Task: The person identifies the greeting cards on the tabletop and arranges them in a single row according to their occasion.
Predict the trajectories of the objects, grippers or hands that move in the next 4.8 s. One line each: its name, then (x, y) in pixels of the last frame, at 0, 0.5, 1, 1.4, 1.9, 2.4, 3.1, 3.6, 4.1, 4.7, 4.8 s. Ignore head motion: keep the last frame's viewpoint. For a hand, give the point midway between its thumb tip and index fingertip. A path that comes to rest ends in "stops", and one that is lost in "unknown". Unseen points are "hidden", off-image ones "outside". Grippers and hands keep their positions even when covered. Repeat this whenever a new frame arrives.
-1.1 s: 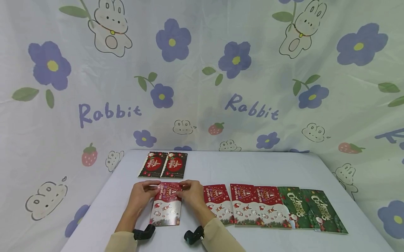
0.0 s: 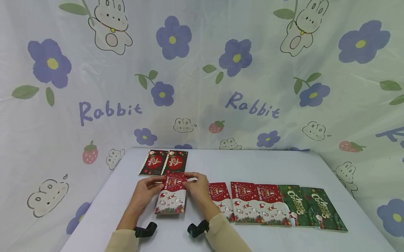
red and white Christmas card: (173, 193) (178, 188) (181, 186) (181, 186) (177, 182) (173, 179) (174, 178) (181, 173) (193, 161) (197, 162) (197, 162)
left hand: (156, 183) (160, 184) (162, 188) (162, 190) (158, 187) (154, 185) (154, 183) (162, 178) (174, 165) (179, 166) (180, 167)
right hand: (176, 180) (183, 176) (186, 174) (186, 174) (180, 178) (175, 183) (176, 185) (183, 180) (194, 167) (198, 167) (198, 167)

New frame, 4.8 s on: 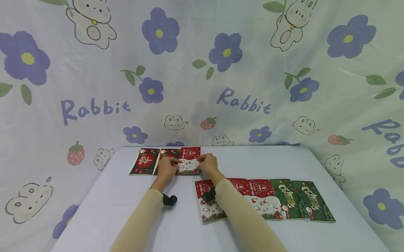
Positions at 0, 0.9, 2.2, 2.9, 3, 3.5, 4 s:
left hand: (172, 165) (172, 167) (172, 168) (174, 167) (174, 166) (180, 162) (188, 169)
right hand: (190, 165) (190, 165) (192, 165) (192, 166) (192, 165) (198, 161) (203, 166)

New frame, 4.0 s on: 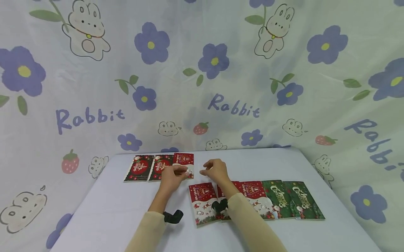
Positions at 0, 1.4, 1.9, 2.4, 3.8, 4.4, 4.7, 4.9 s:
red and white Christmas card: (205, 204) (206, 204) (206, 203) (203, 201) (211, 184) stops
left hand: (181, 173) (185, 190) (186, 188) (184, 185) (191, 179) (197, 185) stops
right hand: (196, 170) (203, 184) (204, 185) (203, 183) (215, 169) stops

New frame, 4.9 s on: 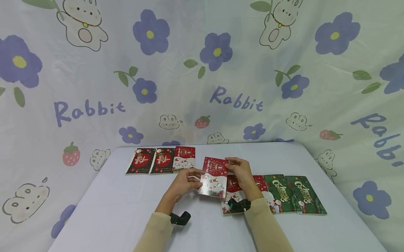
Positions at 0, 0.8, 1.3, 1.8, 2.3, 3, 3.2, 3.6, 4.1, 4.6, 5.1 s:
red and white Christmas card: (213, 177) (209, 171) (204, 167) (202, 166) (202, 167) (203, 166) (203, 164) (203, 158) (204, 155) (205, 158) (205, 159)
left hand: (197, 180) (192, 176) (186, 173) (184, 172) (184, 172) (185, 173) (185, 172) (186, 166) (188, 162) (189, 164) (190, 166)
right hand: (219, 163) (214, 162) (207, 168) (205, 171) (205, 172) (207, 170) (207, 169) (206, 164) stops

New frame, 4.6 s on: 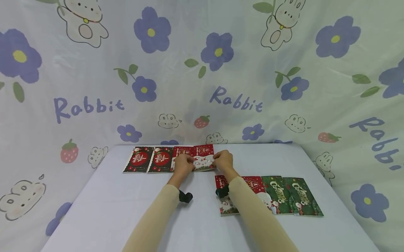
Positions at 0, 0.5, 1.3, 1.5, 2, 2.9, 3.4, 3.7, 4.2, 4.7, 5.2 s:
left hand: (187, 164) (188, 165) (188, 166) (188, 166) (189, 166) (190, 166) (191, 165) (197, 169) (207, 176) (211, 179) (212, 179)
right hand: (206, 161) (206, 162) (207, 163) (208, 163) (207, 164) (206, 165) (209, 158) (214, 161) (220, 168) (230, 173) (232, 175)

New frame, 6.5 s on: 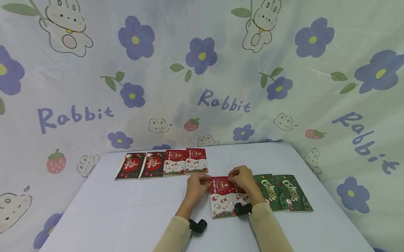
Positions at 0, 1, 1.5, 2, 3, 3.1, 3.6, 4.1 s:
red and white Christmas card: (223, 197) (222, 193) (221, 192) (225, 187) (229, 182) (228, 182) (225, 178) (220, 175)
left hand: (204, 183) (201, 181) (202, 179) (208, 182) (212, 187) (212, 187) (209, 184) (204, 180)
right hand: (223, 178) (222, 174) (222, 172) (228, 169) (235, 165) (235, 165) (230, 165) (224, 168)

